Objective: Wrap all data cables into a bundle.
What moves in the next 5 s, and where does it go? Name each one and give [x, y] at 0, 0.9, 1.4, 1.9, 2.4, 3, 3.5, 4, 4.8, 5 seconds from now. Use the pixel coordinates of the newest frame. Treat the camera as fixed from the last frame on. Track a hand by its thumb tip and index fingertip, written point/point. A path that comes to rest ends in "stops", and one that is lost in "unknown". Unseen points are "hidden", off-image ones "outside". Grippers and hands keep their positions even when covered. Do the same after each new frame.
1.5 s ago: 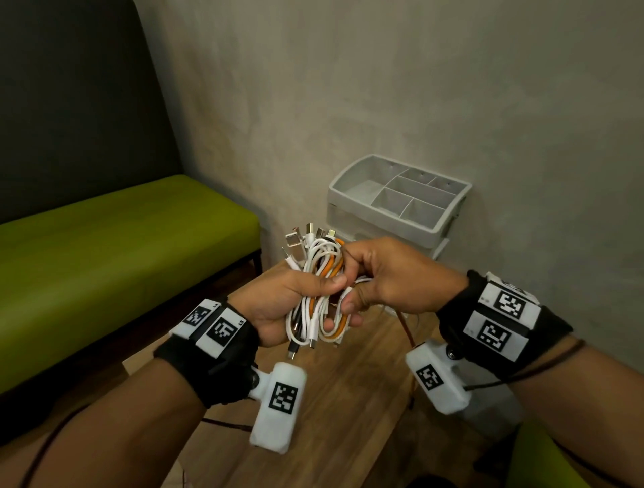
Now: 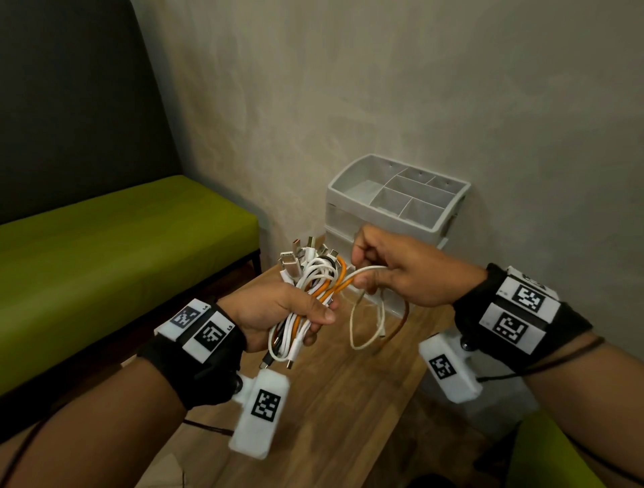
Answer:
bundle of white, orange and black data cables: [307, 294] [300, 297] [287, 282] [302, 270] [304, 266] [307, 263] [311, 268] [284, 249] [278, 250] [285, 255]
left hand: [335, 321]/[335, 303] [326, 324]/[321, 314] [320, 297]/[311, 290] [332, 265]/[332, 266] [328, 266]/[330, 256] [338, 262]/[336, 246] [344, 276]/[339, 260] [313, 243]/[313, 247] [307, 246]/[308, 247] [315, 247]/[317, 256]
right hand: [351, 280]/[356, 264] [328, 301]/[331, 301] [353, 239]/[364, 249] [336, 269]/[336, 270] [321, 268]/[325, 268] [336, 240]/[319, 244] [323, 243]/[324, 243] [325, 298]/[304, 276] [336, 273]/[338, 283] [327, 300]/[333, 303]

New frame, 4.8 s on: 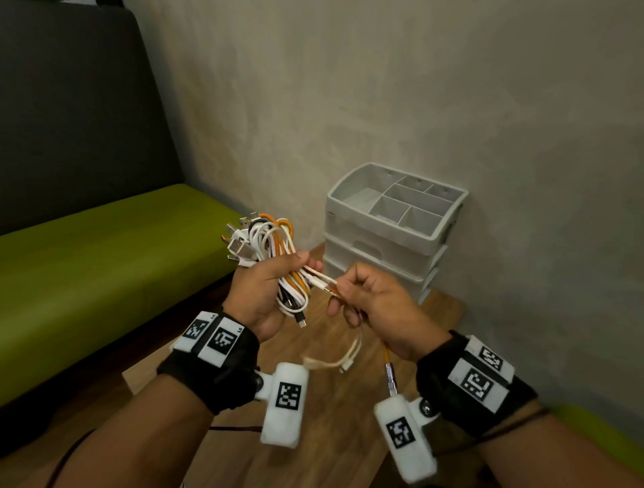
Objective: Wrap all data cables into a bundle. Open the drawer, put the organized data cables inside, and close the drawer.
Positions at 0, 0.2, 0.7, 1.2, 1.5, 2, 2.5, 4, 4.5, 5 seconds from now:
bundle of white, orange and black data cables: [278, 260] [285, 265] [317, 291] [320, 288] [302, 266] [307, 275] [312, 353] [306, 286] [298, 266] [306, 267]
left hand: [306, 256]/[307, 256] [314, 257]/[316, 266] [353, 307]/[363, 287] [360, 308]/[361, 294] [335, 264]/[341, 252] [349, 297]/[347, 268] [361, 355]/[366, 254] [336, 290]/[341, 273] [324, 256]/[319, 253] [329, 261]/[322, 256]
right hand: [335, 283]/[338, 292] [327, 309]/[332, 312] [338, 251]/[331, 243] [333, 243]/[323, 231] [296, 312]/[301, 255] [314, 312]/[315, 297] [340, 318]/[344, 311] [317, 270]/[325, 265] [295, 294]/[295, 271] [300, 299]/[300, 279]

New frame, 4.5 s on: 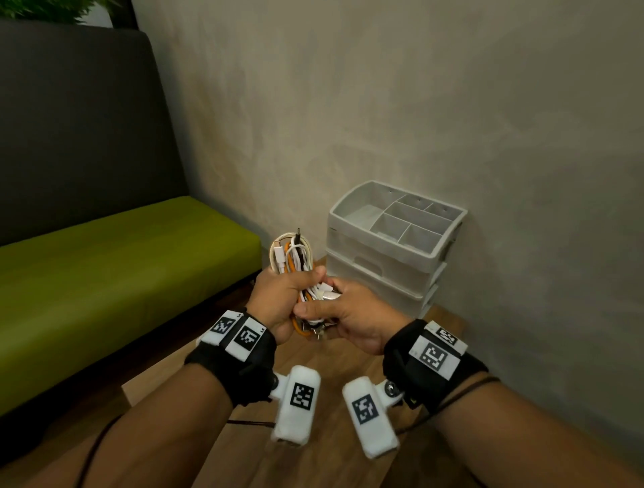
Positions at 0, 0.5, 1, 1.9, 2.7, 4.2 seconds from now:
bundle of white, orange and black data cables: [300, 282] [307, 283] [324, 275] [287, 323] [273, 350] [320, 336]
white plastic drawer organizer: [389, 255] [389, 255] [385, 255] [324, 304] [337, 302] [337, 302]
translucent plastic drawer: [373, 260] [373, 260] [373, 260] [373, 260] [295, 325] [280, 355]
left hand: [325, 273]/[321, 269] [330, 278]/[323, 273] [340, 268]/[334, 267] [302, 308]/[301, 310] [290, 334]/[291, 343] [313, 353]/[330, 315]
right hand: [297, 310]/[297, 287] [302, 315]/[301, 294] [383, 248]/[394, 216] [325, 293]/[327, 287] [317, 280]/[325, 246] [319, 330]/[336, 288]

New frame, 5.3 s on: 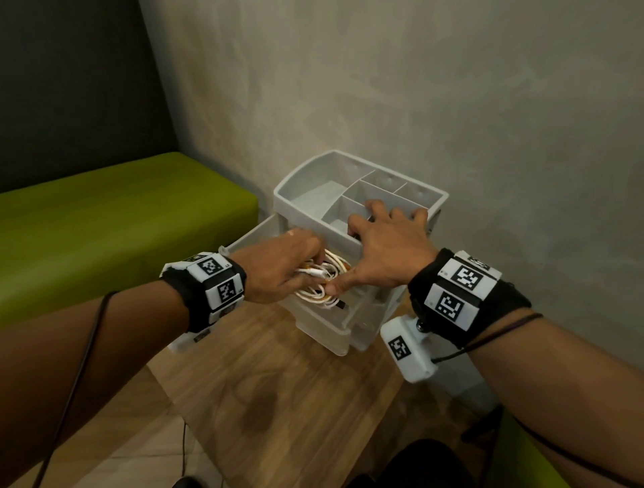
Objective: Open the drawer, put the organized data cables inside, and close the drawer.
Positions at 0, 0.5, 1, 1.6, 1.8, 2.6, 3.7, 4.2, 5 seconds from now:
bundle of white, orange and black data cables: [321, 279] [323, 273] [326, 290] [347, 270] [337, 256] [339, 260] [336, 249] [336, 249] hidden
translucent plastic drawer: [295, 295] [295, 295] [295, 295] [313, 275] [315, 275] [321, 269] [332, 260] [333, 258] [334, 251]
left hand: [326, 279]/[318, 261] [330, 306]/[321, 256] [319, 304]/[334, 267] [338, 284]/[339, 271] [323, 275]/[340, 262] [323, 265]/[331, 246] [315, 252]/[311, 228] [326, 245]/[318, 221] [303, 234]/[307, 216]
right hand: [322, 292]/[348, 237] [318, 287]/[348, 236] [318, 280]/[346, 237] [330, 267]/[350, 237] [329, 277]/[349, 236] [339, 248]/[349, 238] [344, 264]/[349, 238] [348, 269]/[347, 234] [355, 255]/[350, 230]

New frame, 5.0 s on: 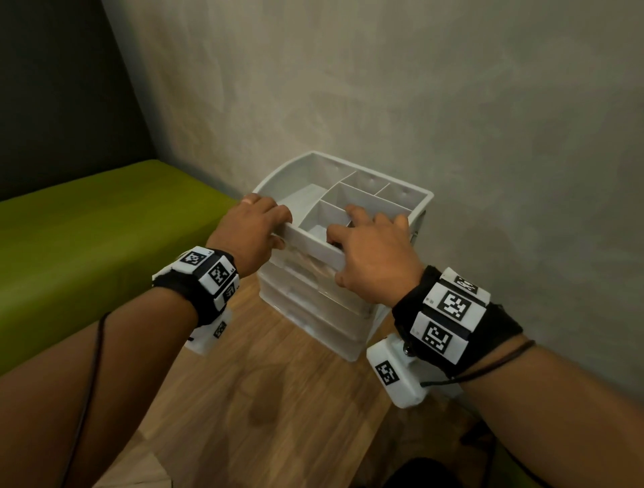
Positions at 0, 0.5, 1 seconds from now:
white plastic drawer organizer: [335, 253] [337, 251] [359, 230]
left hand: [280, 245]/[284, 225] [290, 217]/[284, 186] [330, 194]/[313, 178]
right hand: [334, 267]/[328, 240] [335, 249]/[353, 204] [369, 220]/[384, 189]

